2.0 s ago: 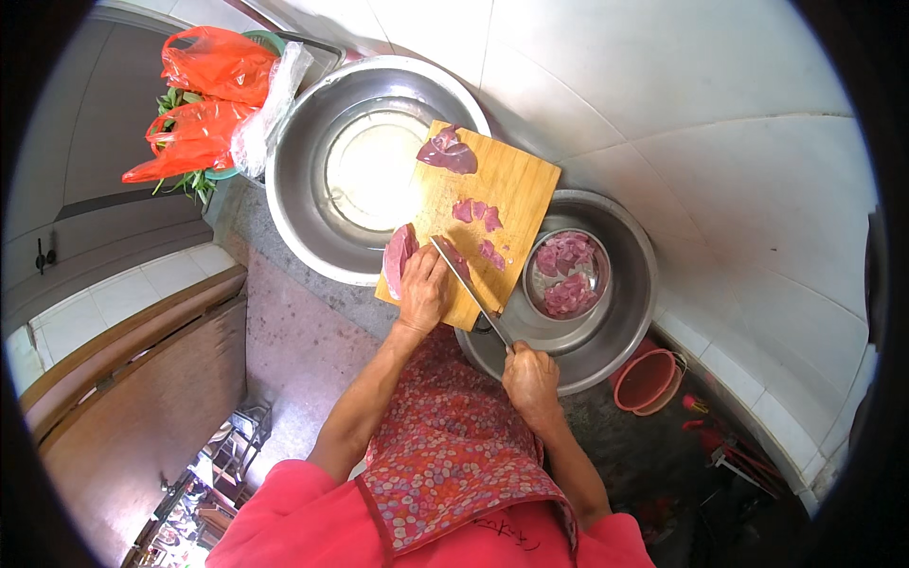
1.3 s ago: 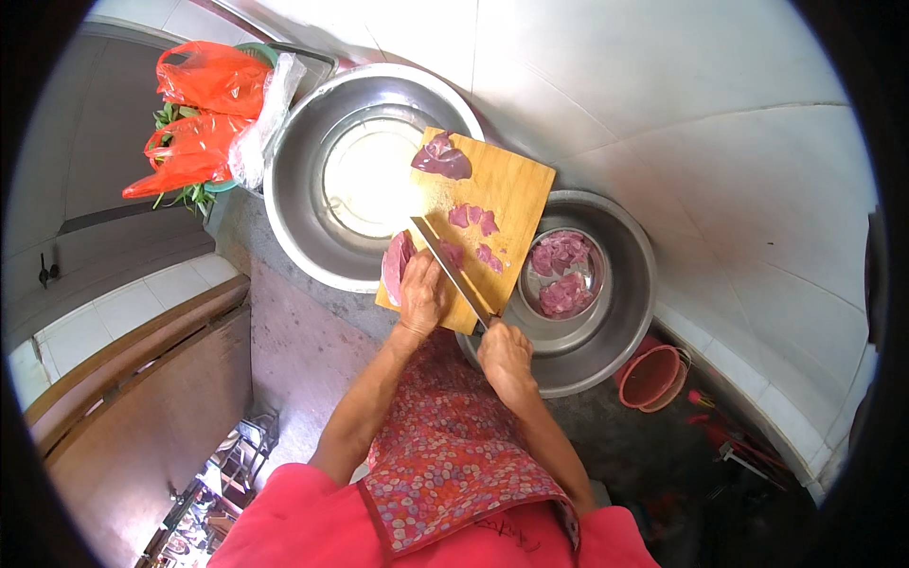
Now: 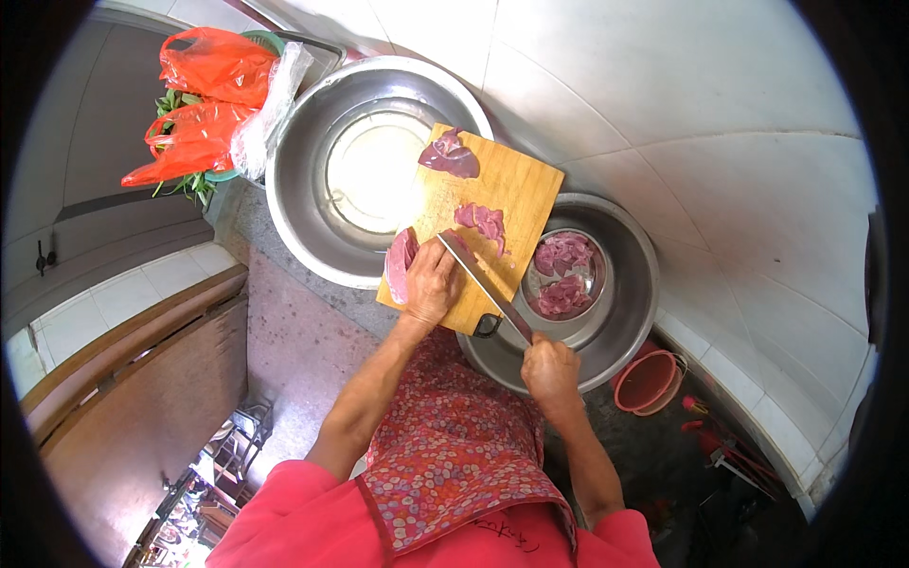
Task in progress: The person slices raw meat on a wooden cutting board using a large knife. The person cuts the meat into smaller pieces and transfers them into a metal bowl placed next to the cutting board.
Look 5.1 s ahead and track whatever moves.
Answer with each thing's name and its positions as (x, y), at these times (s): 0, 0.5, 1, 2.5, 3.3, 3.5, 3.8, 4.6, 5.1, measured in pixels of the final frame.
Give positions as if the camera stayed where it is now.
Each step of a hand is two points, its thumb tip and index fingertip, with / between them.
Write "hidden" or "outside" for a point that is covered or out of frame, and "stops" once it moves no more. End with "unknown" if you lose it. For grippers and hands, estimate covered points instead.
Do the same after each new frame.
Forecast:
large steel knife: (486, 285) (480, 284) (468, 274) (471, 278) (473, 273) (485, 250) (468, 274) (468, 281) (480, 244)
right hand: (527, 350)/(532, 348) (523, 347)/(527, 347) (510, 343)/(511, 337) (504, 347)/(508, 342) (507, 335)/(509, 334) (513, 326)/(516, 325) (503, 340)/(507, 342) (496, 347)/(498, 344) (512, 319)/(515, 319)

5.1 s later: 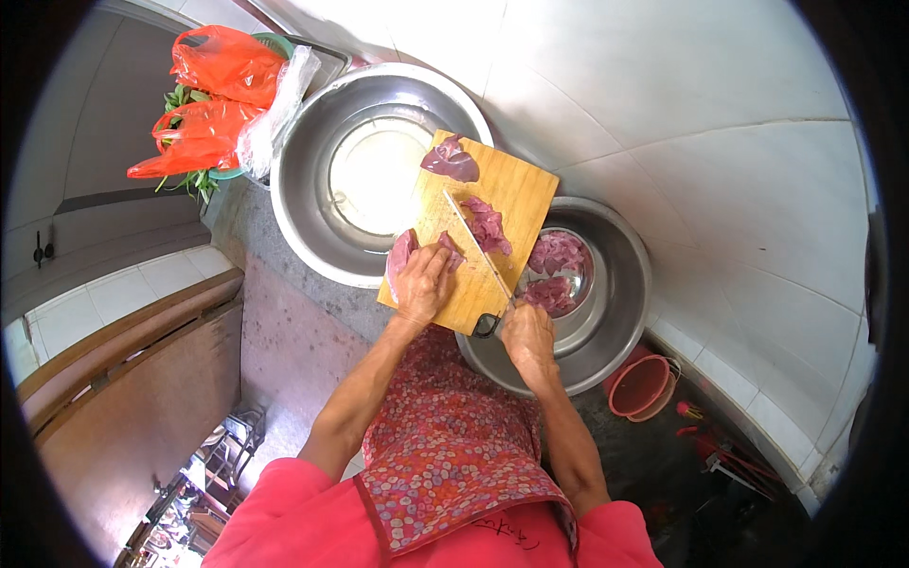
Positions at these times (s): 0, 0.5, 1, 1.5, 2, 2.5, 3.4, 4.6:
large steel knife: (479, 246) (453, 262) (451, 260) (470, 264) (462, 275) (446, 262) (466, 275) (472, 266)
right hand: (509, 318)/(512, 318) (494, 332)/(498, 329) (497, 326)/(498, 323) (506, 322)/(508, 323) (503, 336)/(504, 336) (494, 328)/(496, 329) (512, 330)/(516, 331) (513, 328)/(516, 329)

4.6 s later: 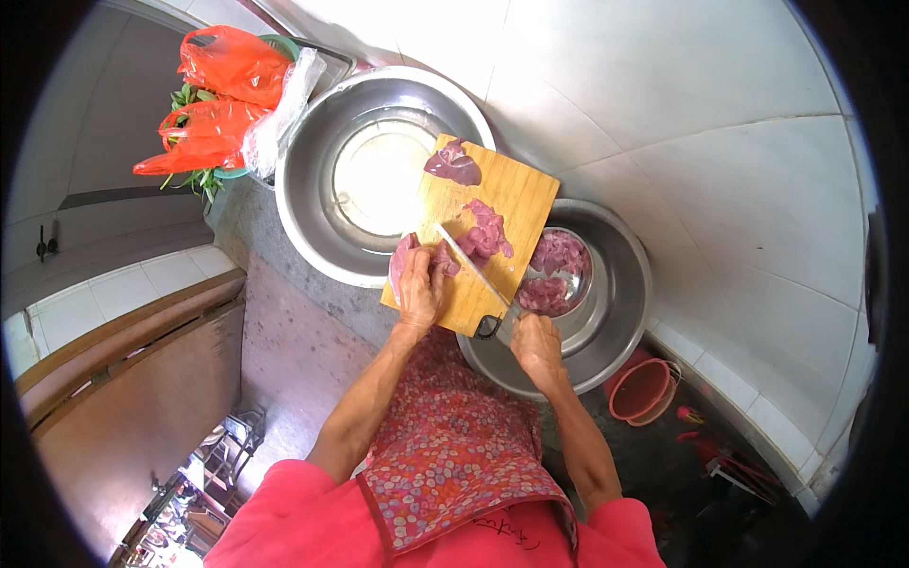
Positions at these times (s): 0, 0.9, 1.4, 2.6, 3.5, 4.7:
large steel knife: (474, 267) (448, 265) (486, 267) (465, 292) (467, 296) (440, 267)
right hand: (515, 328)/(518, 330) (493, 323)/(493, 325) (519, 330)/(521, 333) (509, 344)/(508, 342) (511, 351)/(516, 352) (479, 333)/(482, 329)

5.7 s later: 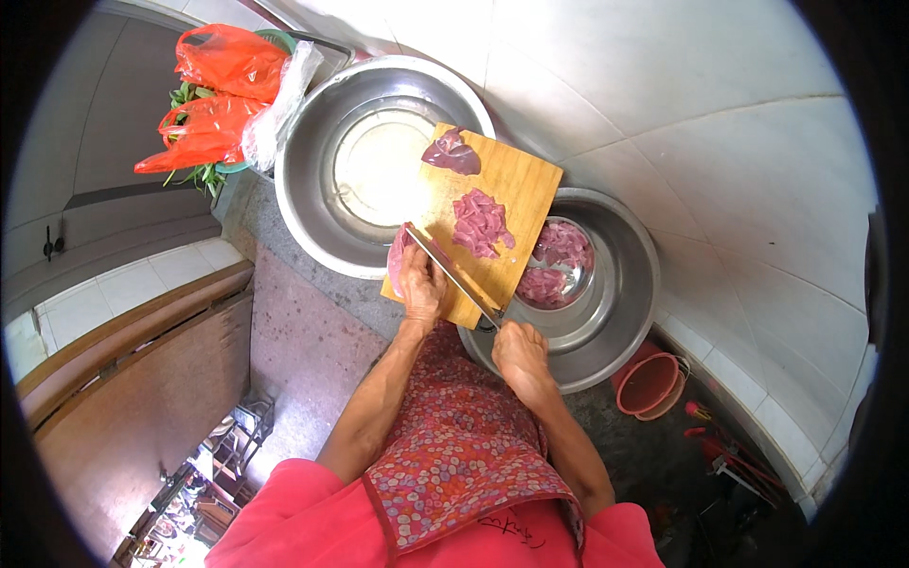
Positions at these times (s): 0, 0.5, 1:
large steel knife: (452, 274) (442, 271) (433, 252)
right hand: (498, 336)/(501, 336) (486, 338)/(489, 334) (475, 320)/(480, 318)

